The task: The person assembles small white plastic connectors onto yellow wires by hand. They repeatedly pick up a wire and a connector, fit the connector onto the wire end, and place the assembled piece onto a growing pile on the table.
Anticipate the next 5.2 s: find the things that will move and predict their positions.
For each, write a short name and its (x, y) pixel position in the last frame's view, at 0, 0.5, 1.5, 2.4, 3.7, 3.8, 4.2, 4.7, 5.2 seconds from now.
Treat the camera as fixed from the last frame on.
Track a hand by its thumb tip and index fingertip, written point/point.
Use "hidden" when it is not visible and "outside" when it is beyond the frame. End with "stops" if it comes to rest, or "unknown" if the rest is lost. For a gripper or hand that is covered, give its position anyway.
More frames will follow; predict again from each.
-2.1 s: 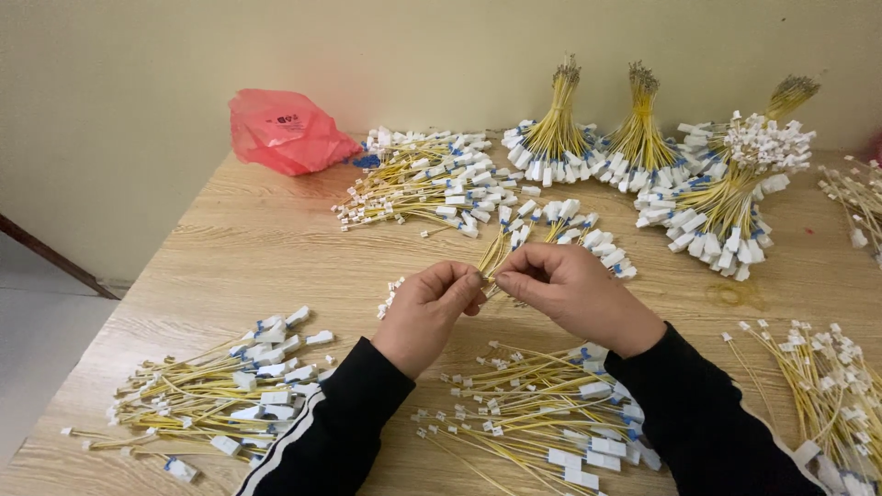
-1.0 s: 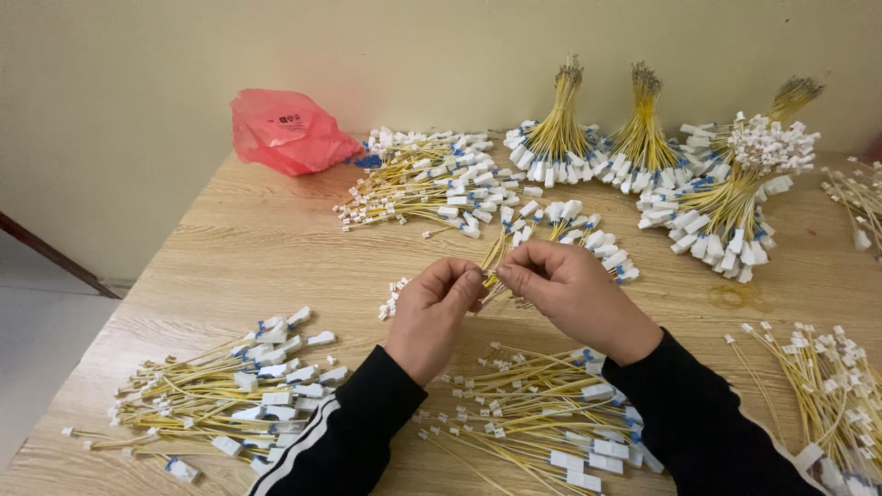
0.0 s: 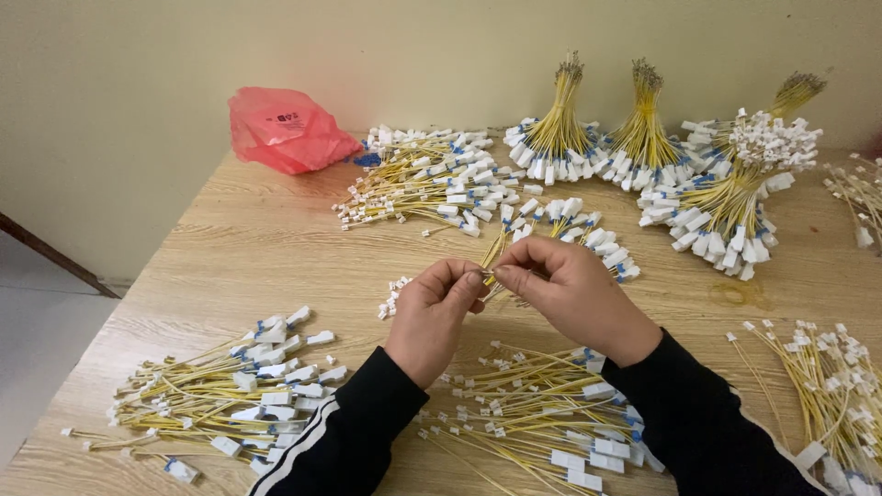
yellow wire with white plug: (491, 273) (493, 270) (480, 281) (474, 289) (499, 275) (496, 273) (496, 269) (495, 268) (500, 261)
left hand: (478, 275)/(485, 276) (483, 272)/(490, 275) (471, 283)/(471, 284) (426, 328)/(419, 320) (489, 275)/(491, 272) stops
right hand: (501, 274)/(497, 278) (503, 269)/(504, 281) (487, 282)/(484, 297) (486, 283)/(489, 305) (507, 272)/(508, 287) (506, 273)/(505, 282) (507, 266)/(505, 279) (505, 267)/(508, 280) (512, 253)/(510, 268)

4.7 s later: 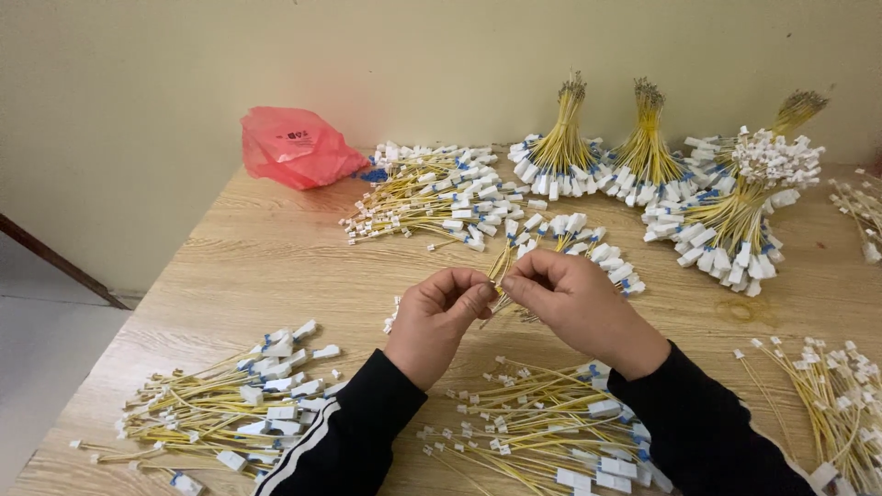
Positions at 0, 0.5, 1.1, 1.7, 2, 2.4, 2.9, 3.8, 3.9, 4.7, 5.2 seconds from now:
left hand: (490, 289)/(491, 286) (491, 289)/(492, 284) (478, 281)/(479, 268) (481, 288)/(483, 275) (484, 289)/(486, 277) (487, 291)/(490, 279) (492, 298)/(495, 286) (469, 282)/(472, 272) (471, 283)/(474, 273) (478, 286)/(481, 274) (480, 287)/(483, 275)
right hand: (508, 282)/(511, 295) (515, 269)/(513, 284) (508, 278)/(513, 298) (510, 283)/(516, 305) (509, 285)/(517, 306) (510, 285)/(515, 307) (506, 290)/(510, 307) (503, 278)/(487, 267) (500, 288)/(488, 249) (498, 284)/(502, 292) (501, 282)/(509, 300)

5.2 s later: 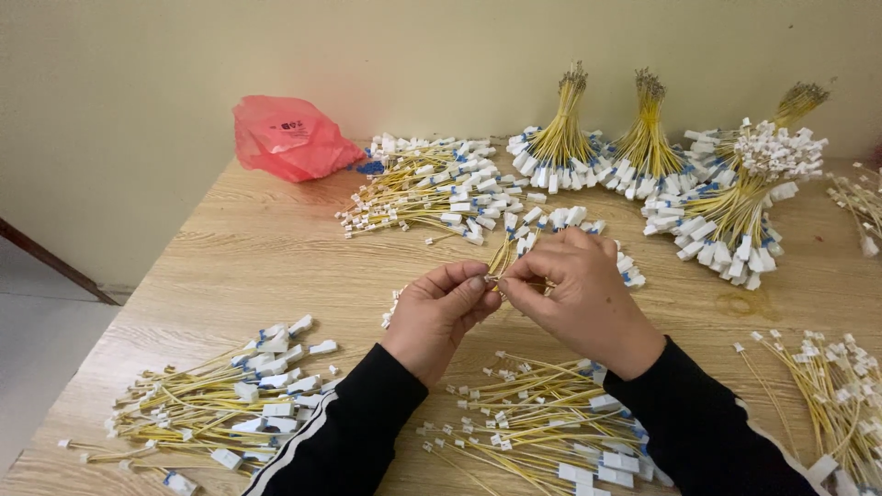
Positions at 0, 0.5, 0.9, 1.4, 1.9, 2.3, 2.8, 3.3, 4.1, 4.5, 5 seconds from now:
yellow wire with white plug: (504, 280) (523, 285) (525, 286) (522, 288) (552, 361) (544, 351) (544, 351) (544, 351) (544, 351) hidden hidden
yellow wire with white plug: hidden hidden hidden hidden hidden hidden (513, 232) (518, 268) (513, 283) (484, 286) (484, 289)
left hand: (480, 282)/(483, 270) (484, 285)/(487, 273) (481, 284)/(486, 273) (491, 292)/(494, 277) (497, 362)/(504, 358) (469, 337)/(479, 331) (509, 253)/(497, 232) (494, 273)/(491, 268) (452, 291)/(452, 297) (477, 283)/(480, 288) (469, 286)/(481, 285)
right hand: (503, 276)/(511, 295) (504, 279)/(515, 296) (504, 281)/(516, 298) (505, 285)/(512, 297) (537, 227)/(530, 232) (511, 239)/(492, 235) (523, 233)/(524, 224) (554, 266)/(549, 255) (570, 282)/(568, 273) (490, 287)/(482, 288) (499, 290)/(495, 294)

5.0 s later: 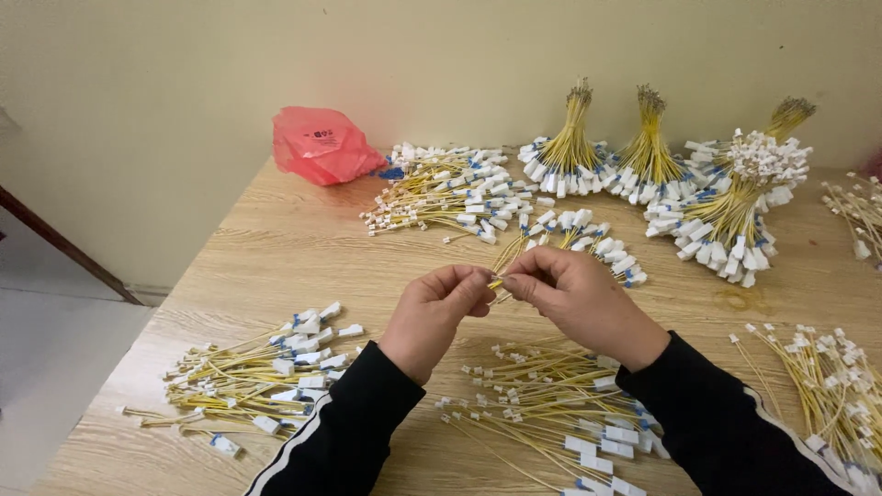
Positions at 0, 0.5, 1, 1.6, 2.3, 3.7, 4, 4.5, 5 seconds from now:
left hand: (484, 276)/(494, 276) (480, 287)/(481, 289) (448, 304)/(444, 299) (476, 297)/(475, 291) (488, 306)/(484, 289) (483, 295)/(485, 283) stops
right hand: (511, 278)/(507, 282) (510, 264)/(509, 273) (502, 293)/(499, 293) (511, 293)/(506, 303) (502, 297)/(507, 308) (508, 279)/(502, 294) (512, 290)/(513, 296) (515, 293)/(523, 303) (518, 292)/(528, 303)

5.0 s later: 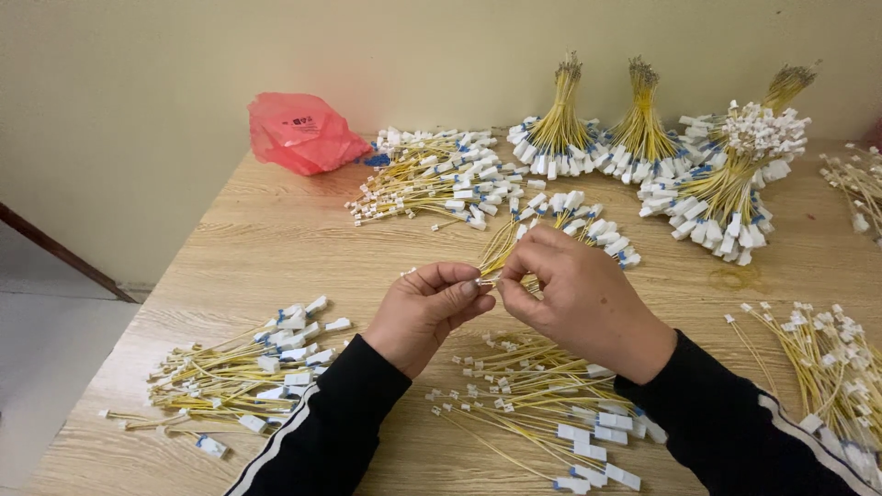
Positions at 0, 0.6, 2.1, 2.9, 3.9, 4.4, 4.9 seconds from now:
yellow wire with white plug: (492, 282) (494, 281) (503, 290) (535, 331) (547, 333) stops
small white connector: (480, 281) (485, 281) (495, 290) (488, 310) (500, 319) stops
left hand: (473, 286)/(475, 274) (478, 286)/(478, 272) (492, 295)/(493, 281) (480, 311)/(485, 310) (497, 294)/(485, 279) (484, 284)/(481, 281) (520, 241)/(511, 218)
right hand: (507, 280)/(516, 291) (509, 280)/(519, 291) (505, 290)/(515, 303) (516, 208)/(496, 208) (544, 245)/(538, 238) (550, 243)/(546, 235) (580, 208)/(549, 190)

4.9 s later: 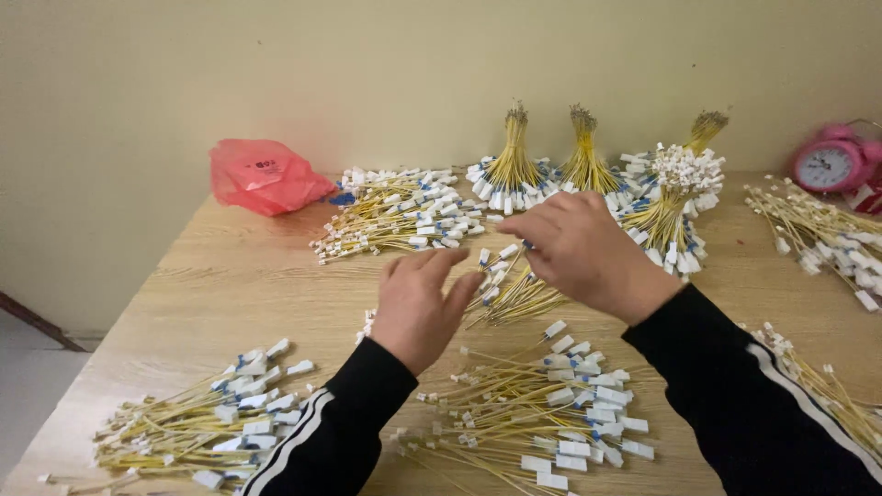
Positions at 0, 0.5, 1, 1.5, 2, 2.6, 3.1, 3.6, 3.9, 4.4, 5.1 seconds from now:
yellow wire with white plug: (493, 237) (473, 279) (443, 311) (433, 298) (443, 304) (445, 308) (445, 307) stops
left hand: (477, 275)/(469, 253) (447, 298)/(457, 297) (443, 319)/(446, 319) (417, 320)/(418, 318) (395, 332)/(387, 322) (392, 328)/(385, 329) (391, 306)/(387, 303) (387, 311)/(380, 305) (412, 277)/(418, 280) (420, 291)/(435, 291) (426, 293)/(441, 298)
right hand: (530, 242)/(501, 227) (526, 272)/(490, 255) (449, 316)/(451, 325) (440, 295)/(442, 306) (450, 304)/(450, 306) (456, 310)/(452, 311) (455, 309)/(451, 309) (458, 308)/(454, 308) (455, 306)/(453, 308) (464, 300)/(462, 304) (462, 297)/(463, 308)

